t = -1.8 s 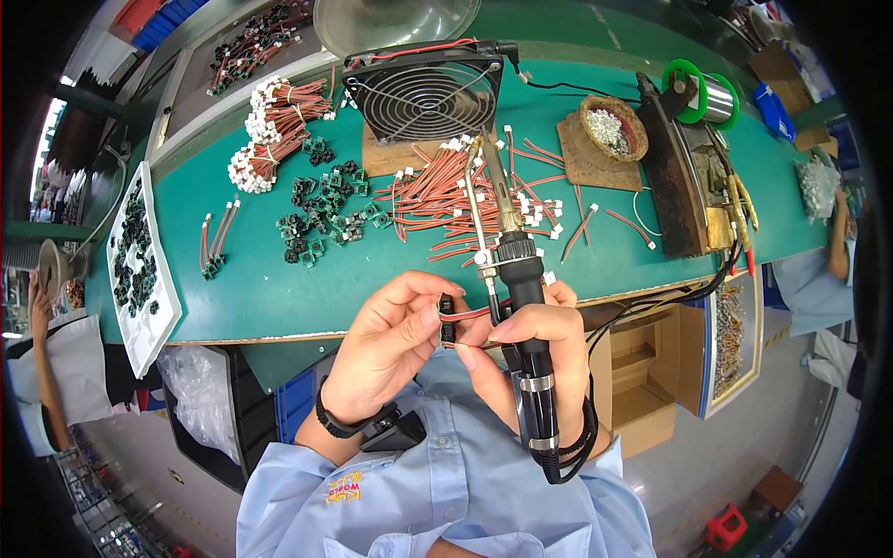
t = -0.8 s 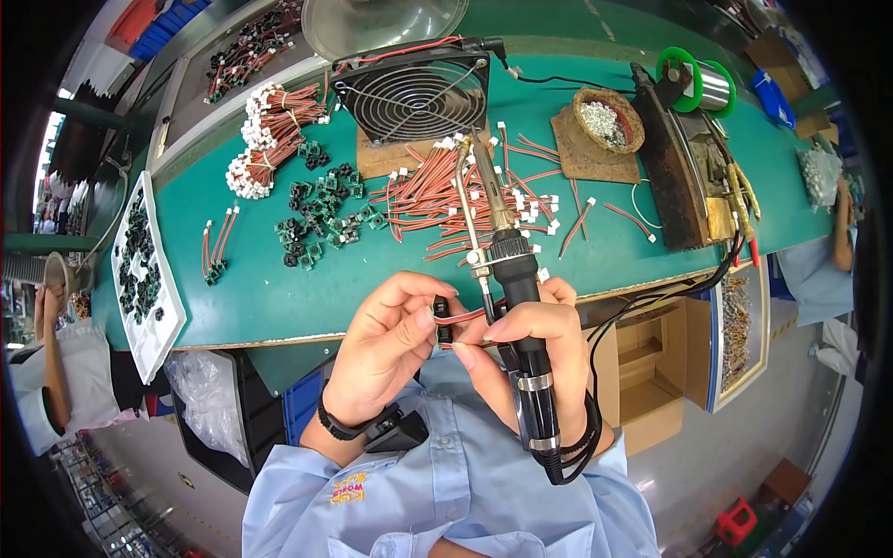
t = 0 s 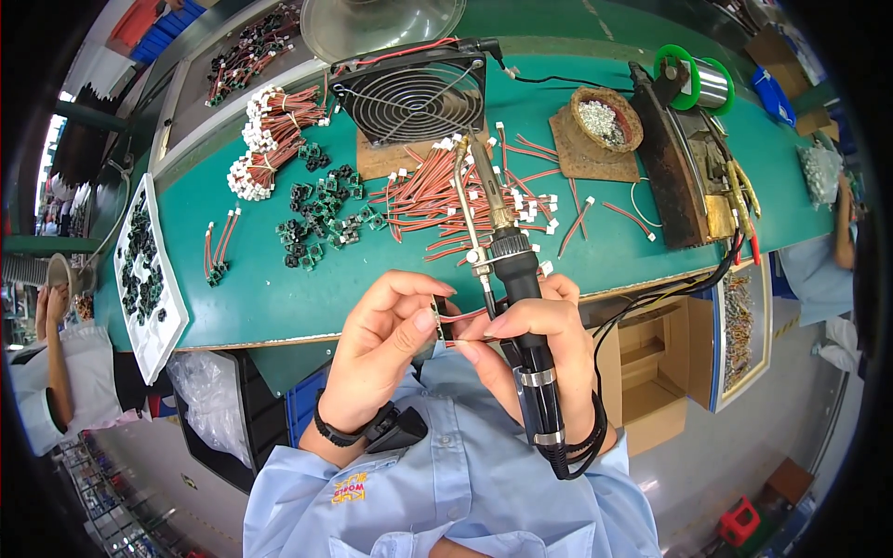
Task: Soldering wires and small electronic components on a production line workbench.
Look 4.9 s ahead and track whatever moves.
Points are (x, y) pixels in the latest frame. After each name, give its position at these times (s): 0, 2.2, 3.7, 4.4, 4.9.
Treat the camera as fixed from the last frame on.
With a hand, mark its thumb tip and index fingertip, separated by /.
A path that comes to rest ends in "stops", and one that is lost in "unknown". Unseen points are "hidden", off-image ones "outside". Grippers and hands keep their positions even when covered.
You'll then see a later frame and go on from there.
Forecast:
black soldering iron: (520, 286) (521, 377) (528, 379) (526, 384) (630, 246)
small green circuit board: (442, 319) hidden (411, 280) (409, 281) (394, 284)
red wire with white connector: (486, 340) hidden (452, 266) (450, 267) (463, 273)
right hand: (466, 345)/(495, 323) (502, 423)/(533, 378) (508, 429)/(540, 383) (511, 431)/(543, 385) (611, 243)/(634, 210)

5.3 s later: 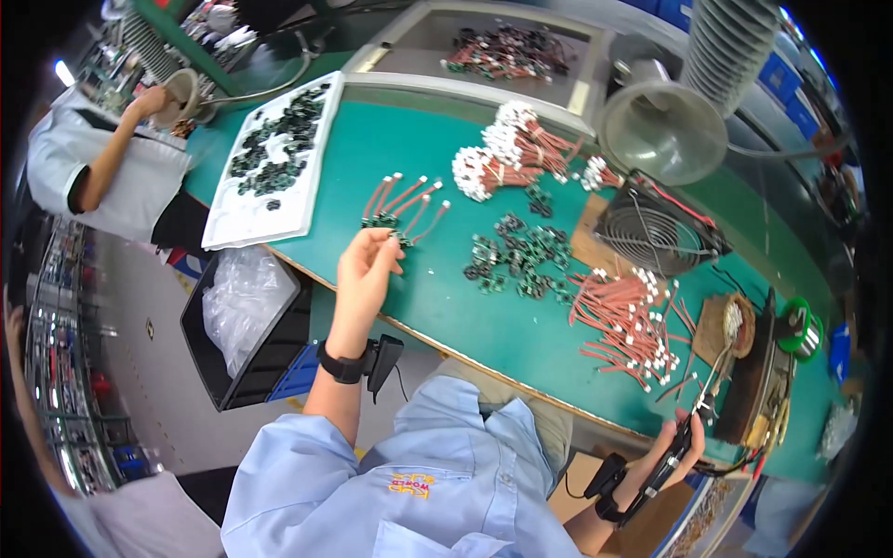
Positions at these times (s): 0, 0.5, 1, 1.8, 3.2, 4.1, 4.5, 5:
black soldering iron: (689, 430) (679, 414) (674, 405) (662, 403) (673, 409) (623, 398) (651, 397) (656, 399)
small green circuit board: hidden hidden hidden (512, 308) (512, 308) (512, 308) (510, 311) (571, 408)
red wire with white connector: hidden hidden hidden hidden (618, 412) (577, 408) (598, 403) (599, 431)
left hand: (390, 240)/(392, 232) (471, 286)/(470, 239) (538, 336)/(561, 282) (599, 367)/(627, 355) (578, 432)/(584, 413) (530, 382)/(536, 378) (502, 324)/(511, 308) (564, 404)/(577, 391)
right hand: (670, 426)/(695, 416) (653, 410)/(667, 408) (646, 403)/(658, 406) (635, 399)/(651, 408) (608, 423)/(658, 419) (572, 414)/(603, 412) (594, 408)/(630, 406) (584, 428)/(635, 420)

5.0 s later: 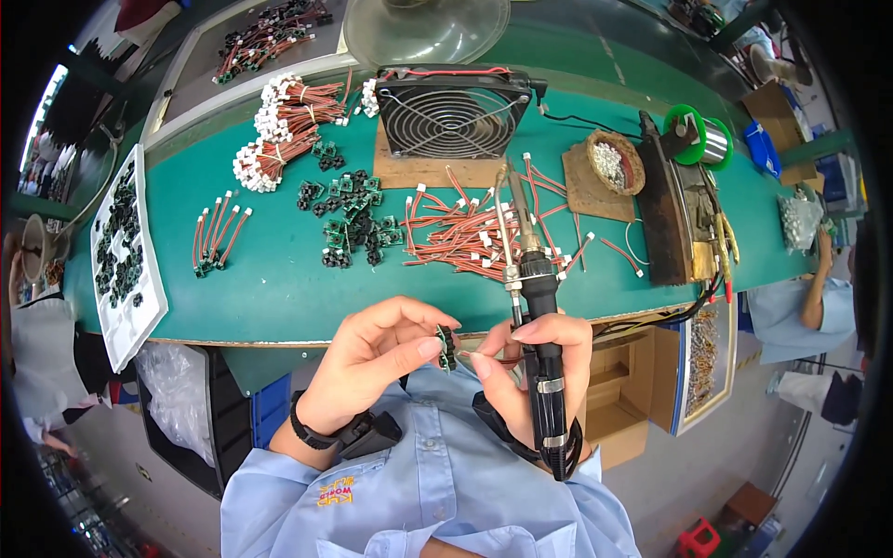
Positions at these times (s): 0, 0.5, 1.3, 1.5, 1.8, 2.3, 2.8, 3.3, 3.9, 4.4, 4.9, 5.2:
black soldering iron: (540, 293) (523, 302) (519, 305) (519, 303) (518, 304) (518, 303) (517, 303) (521, 303) (516, 308) (542, 301) (539, 383) (516, 402)
small green circuit board: (446, 347) (445, 363) (445, 370) (446, 369) (446, 371) (446, 371) (446, 371) (448, 372) (451, 381) (460, 374) (423, 320) (418, 317)
red wire with white connector: (488, 359) (485, 371) (487, 373) (487, 373) (489, 373) (490, 372) (490, 373) (492, 372) (494, 378) (498, 361) (455, 290) (451, 281)
right hand: (474, 361)/(522, 330) (455, 373)/(498, 345) (455, 377)/(495, 347) (458, 376)/(498, 345) (458, 377)/(498, 346) (461, 378)/(499, 346) (461, 377)/(498, 347) (466, 377)/(500, 348) (471, 381)/(505, 355) (482, 374)/(519, 339) (506, 430)/(543, 390) (497, 440)/(513, 416)

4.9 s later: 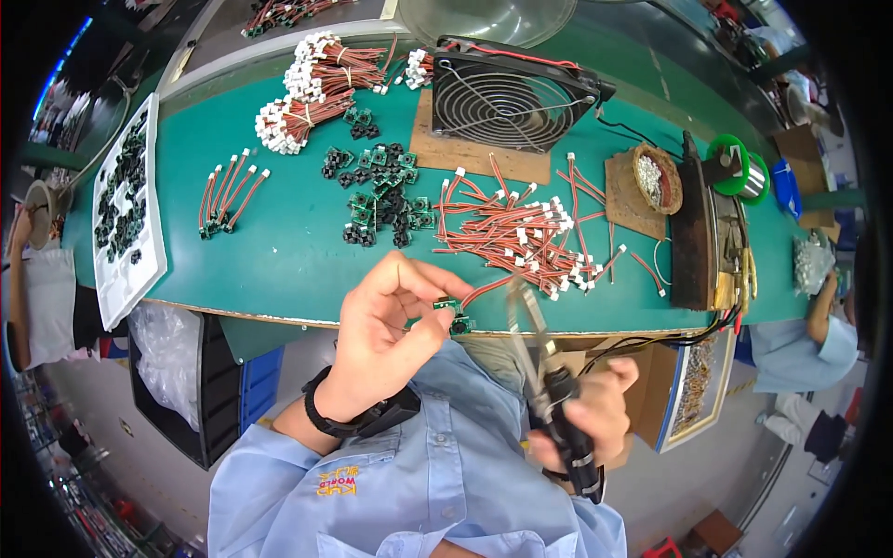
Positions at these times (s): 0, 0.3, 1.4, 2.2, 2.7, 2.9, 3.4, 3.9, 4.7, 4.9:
black soldering iron: (561, 393) (532, 408) (534, 402) (536, 412) (643, 283) (637, 286) (587, 262) (640, 277) (519, 314) (543, 305)
small green circuit board: (451, 315) (446, 311) (454, 309) (456, 313) (448, 347) (425, 329) (390, 304) (434, 321) (452, 334) (453, 331)
red wire with white connector: (488, 287) (487, 277) (491, 277) (495, 278) (515, 323) (490, 295) (430, 261) (469, 309) (464, 372) (473, 357)
red wire with white connector: hidden hidden hidden hidden hidden hidden hidden (584, 293) (487, 332) (494, 337)
left hand: (443, 318)/(432, 300) (444, 312)/(426, 298) (450, 317)/(435, 307) (451, 318)/(435, 308) (433, 340)/(421, 322) (412, 323)/(397, 306) (379, 307)/(363, 292) (428, 320)/(420, 289) (469, 335)/(466, 331) (473, 337)/(476, 332)
right hand: (520, 437)/(566, 402) (507, 445)/(529, 424) (509, 436)/(532, 417) (510, 445)/(535, 424) (632, 283)/(665, 262) (598, 287)/(625, 269) (555, 296)/(570, 265) (569, 295)/(617, 291) (489, 355)/(493, 346) (494, 343)/(521, 331)

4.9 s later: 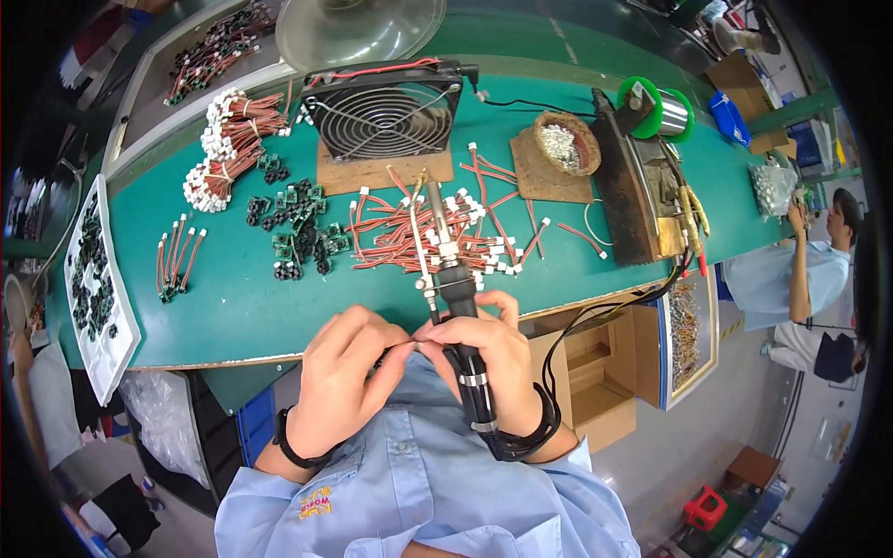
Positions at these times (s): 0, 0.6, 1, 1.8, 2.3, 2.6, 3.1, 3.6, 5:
black soldering iron: (459, 299) (486, 282) (469, 287) (462, 292) (460, 292) (459, 292) (460, 293) (456, 284) (577, 325)
small green circuit board: (381, 342) (377, 332) (387, 337) (392, 341) (394, 339) (393, 338) (393, 341) (389, 336) (380, 276)
red wire with white connector: (405, 363) (412, 310) (418, 326) (418, 328) (419, 327) (418, 328) (418, 332) (415, 329) hidden
red wire with white connector: (419, 340) (424, 337) (433, 356) (434, 363) (435, 363) (434, 361) (434, 363) (432, 355) hidden
left hand: (402, 344)/(401, 338) (382, 342)/(379, 311) (373, 333)/(394, 302) (372, 333)/(403, 312) (371, 332)/(408, 311) (371, 332)/(408, 310) (373, 336)/(406, 313) (383, 336)/(406, 312) (374, 287)/(372, 283)
right hand: (424, 345)/(437, 329) (436, 347)/(473, 312) (420, 360)/(456, 324) (410, 373)/(448, 339) (412, 370)/(448, 339) (410, 371)/(446, 336) (410, 373)/(446, 336) (415, 368)/(447, 328) (486, 345)/(514, 278)

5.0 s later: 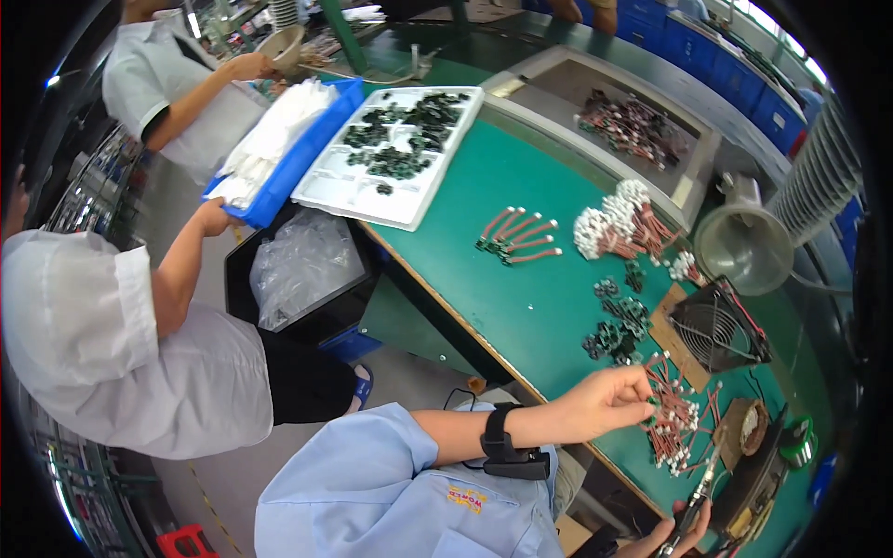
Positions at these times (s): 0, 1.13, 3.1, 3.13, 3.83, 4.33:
black soldering iron: (691, 513) (626, 505) (705, 491) (701, 492) (679, 466) (669, 445)
small green circuit board: (653, 407) (647, 411) (654, 428) (652, 428) (503, 278) (516, 282)
red wire with white connector: hidden hidden (675, 424) (673, 422) (520, 258) (533, 262)
red wire with white connector: hidden (668, 419) (680, 451) (677, 448) (532, 272) (548, 276)
left hand: (646, 411)/(642, 406) (630, 411)/(624, 404) (636, 416)/(629, 416) (633, 418)/(626, 417) (486, 284)/(487, 269) (590, 450)/(599, 443)
right hand: (649, 489)/(683, 466) (593, 530)/(634, 512) (693, 478)/(717, 472) (692, 479)/(714, 474) (648, 459)/(668, 464) (647, 453)/(656, 443)

